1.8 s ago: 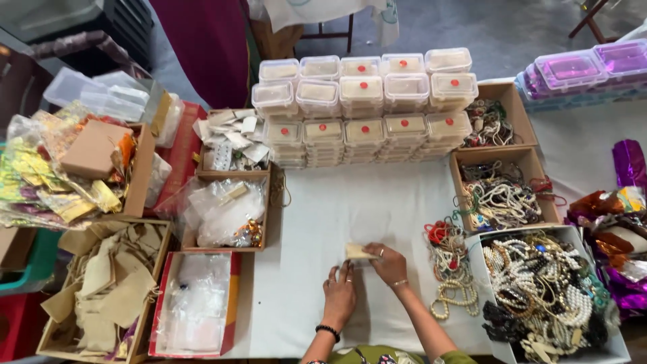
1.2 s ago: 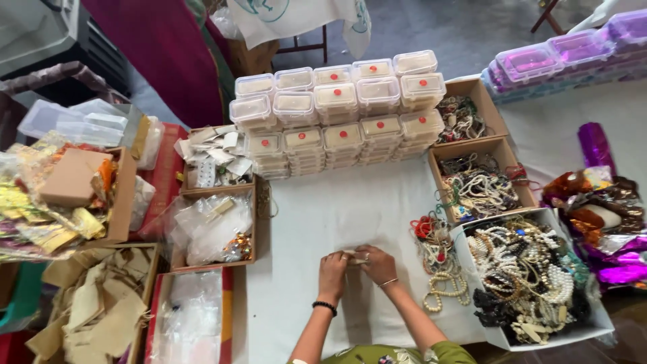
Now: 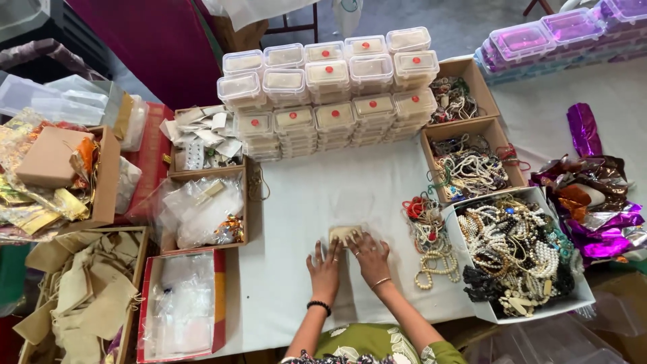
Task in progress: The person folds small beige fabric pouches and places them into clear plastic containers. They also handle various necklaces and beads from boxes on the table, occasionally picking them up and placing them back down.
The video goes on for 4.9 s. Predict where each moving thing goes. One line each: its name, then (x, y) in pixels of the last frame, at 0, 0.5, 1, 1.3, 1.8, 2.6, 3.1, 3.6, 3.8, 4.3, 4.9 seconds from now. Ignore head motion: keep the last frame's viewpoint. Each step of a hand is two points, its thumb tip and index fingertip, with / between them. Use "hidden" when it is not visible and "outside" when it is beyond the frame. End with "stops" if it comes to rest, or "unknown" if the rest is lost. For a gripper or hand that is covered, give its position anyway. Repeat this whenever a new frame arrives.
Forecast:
beige fabric pouch: (345, 235) (346, 240) (346, 246) (346, 247) (346, 243) (417, 133) (411, 103) stops
clear plastic container: (347, 234) (347, 238) (348, 245) (348, 246) (347, 244) (415, 135) (410, 105) stops
white bead necklace: hidden hidden hidden hidden hidden hidden hidden hidden hidden (472, 169) (359, 244)
left hand: (330, 265)/(338, 240) (337, 272)/(340, 250) (331, 284)/(337, 265) (331, 265)/(336, 252) (338, 261)/(336, 252) (333, 281)/(326, 265) (335, 283)/(327, 267) (333, 281)/(325, 265) (331, 279)/(324, 264) (331, 260)/(325, 250) (342, 234)/(354, 241)
right hand: (366, 254)/(347, 235) (368, 254)/(362, 227) (358, 261)/(351, 242) (364, 255)/(350, 243) (363, 254)/(350, 243) (431, 142)/(433, 137) (422, 143)/(419, 108) (444, 186)/(444, 164) (450, 184)/(449, 174) (473, 169)/(477, 160) (364, 235)/(368, 238)

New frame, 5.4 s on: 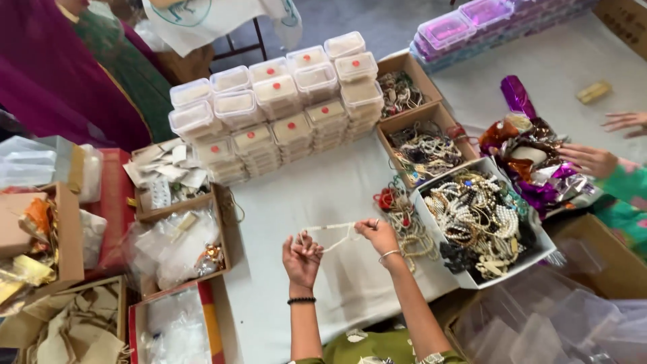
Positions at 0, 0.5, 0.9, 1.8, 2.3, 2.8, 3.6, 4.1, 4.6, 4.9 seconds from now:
white bead necklace: (332, 237) (324, 235) (342, 239) (318, 241) (321, 252) (312, 248) (308, 254) (307, 252) (309, 252) (318, 245)
left hand: (290, 237)/(302, 237) (276, 237)/(293, 225) (319, 242)/(335, 251) (306, 241)/(319, 237) (325, 253)/(326, 255) (322, 254)/(322, 250) (315, 257)/(312, 261) (307, 254)/(304, 252) (307, 252)/(304, 249) (312, 246)/(308, 243)
right hand: (358, 224)/(356, 226) (365, 219)/(356, 219) (347, 220)/(347, 217) (329, 244)/(339, 248) (331, 244)/(328, 237) (322, 246)/(320, 241) (314, 259)/(305, 249) (312, 257)/(305, 245) (318, 248)/(313, 241) (324, 246)/(317, 237)

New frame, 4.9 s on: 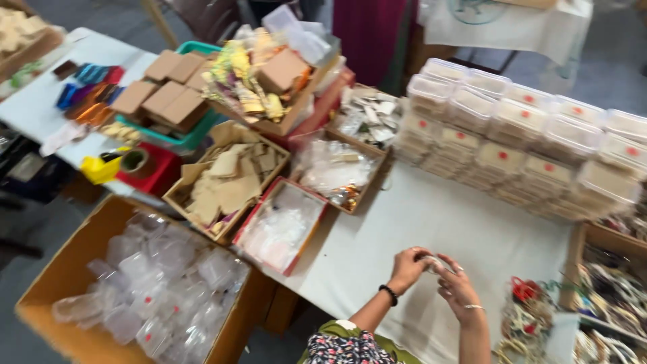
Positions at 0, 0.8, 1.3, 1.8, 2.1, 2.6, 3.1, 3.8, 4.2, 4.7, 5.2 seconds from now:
white bead necklace: (435, 263) hidden hidden hidden hidden hidden (484, 245) (471, 248) hidden hidden hidden
beige drawstring pouch: hidden (239, 188) (236, 168) (461, 226) (463, 226) (462, 267) (458, 250) (463, 250) (460, 251) (456, 232) (439, 240)
left hand: (429, 258)/(428, 253) (268, 183)/(257, 180) (249, 169)/(246, 171) (445, 225)/(442, 223) (472, 245)/(467, 243) (456, 287)/(480, 241) (458, 270)/(458, 232) (471, 272)/(470, 240) (472, 272)/(460, 241) (423, 249)/(434, 242) (425, 259)/(416, 253)

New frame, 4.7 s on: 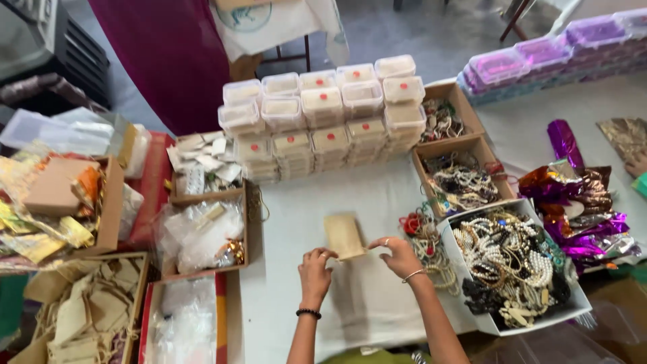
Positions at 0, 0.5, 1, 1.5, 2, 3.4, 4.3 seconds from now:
beige drawstring pouch: (345, 236) (341, 244) (349, 243) (349, 246) (348, 243) (347, 239) (352, 255)
left hand: (331, 268)/(335, 256) (341, 270)/(331, 270) (330, 274)/(328, 261) (340, 270)/(342, 268) (332, 267)/(330, 265) (344, 259)/(349, 252) (351, 265)/(337, 255)
right hand: (380, 256)/(371, 246) (360, 266)/(365, 258) (375, 265)/(380, 254) (374, 261)/(378, 257) (387, 253)/(390, 251) (361, 251)/(360, 248) (362, 260)/(357, 252)

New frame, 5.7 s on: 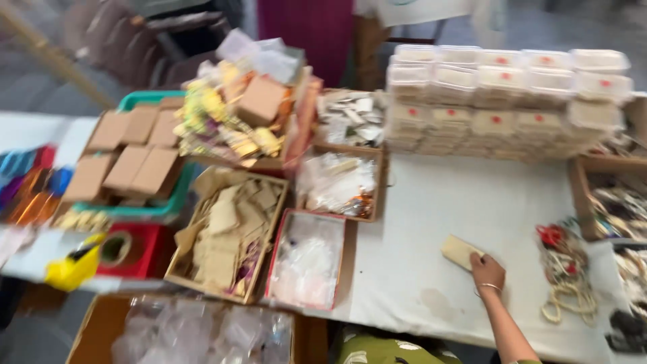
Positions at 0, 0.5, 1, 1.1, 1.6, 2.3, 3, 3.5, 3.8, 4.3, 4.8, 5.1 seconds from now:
beige drawstring pouch: (462, 253) (473, 269) (469, 266) (470, 267) (493, 276) (481, 266) (485, 269) (485, 274) (484, 270) (472, 270) (484, 230) (537, 137)
clear plastic container with red sticker: hidden hidden hidden (236, 276) (465, 248) (480, 273) (485, 276) (485, 274) (484, 270) (472, 271) (484, 230) (537, 137)
right hand: (475, 252)/(480, 259) (485, 273)/(484, 283) (479, 270)/(476, 278) (479, 270)/(475, 279) (500, 278)/(499, 285) (477, 266)/(477, 261) (484, 270)/(488, 262) (490, 291)/(484, 274) (484, 274)/(489, 258) (481, 265)/(470, 259) (498, 233)/(496, 222) (517, 153)/(513, 152)

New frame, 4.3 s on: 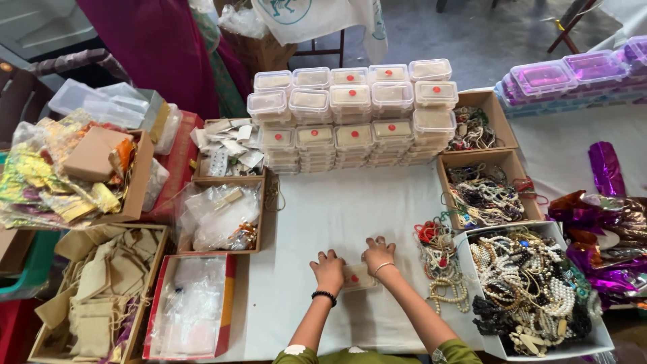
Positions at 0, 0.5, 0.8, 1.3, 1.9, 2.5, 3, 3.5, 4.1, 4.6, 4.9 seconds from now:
beige drawstring pouch: (357, 276) (368, 232) (389, 138) (394, 120) stops
clear plastic container with red sticker: (357, 277) (368, 232) (389, 138) (394, 120) stops
thin beaded chain necklace: hidden hidden hidden hidden hidden hidden hidden hidden (476, 189) (477, 186) (416, 223)
left hand: (344, 278)/(343, 264) (292, 281)/(301, 276) (284, 277)/(293, 274) (278, 275)/(287, 272) (279, 283)/(288, 284) (286, 282)/(295, 280) (287, 274)/(296, 273) (286, 277)/(294, 277) (288, 279)/(295, 280) (324, 252)/(330, 249) (391, 203)/(413, 204)
right hand: (373, 265)/(364, 261) (386, 230)/(382, 220) (381, 154)/(379, 154) (392, 151)/(396, 142) (479, 215)/(472, 206) (467, 187)/(467, 186) (487, 172)/(487, 170) (482, 190)/(476, 183) (480, 180)/(481, 182) (492, 169)/(486, 168) (426, 203)/(422, 194)

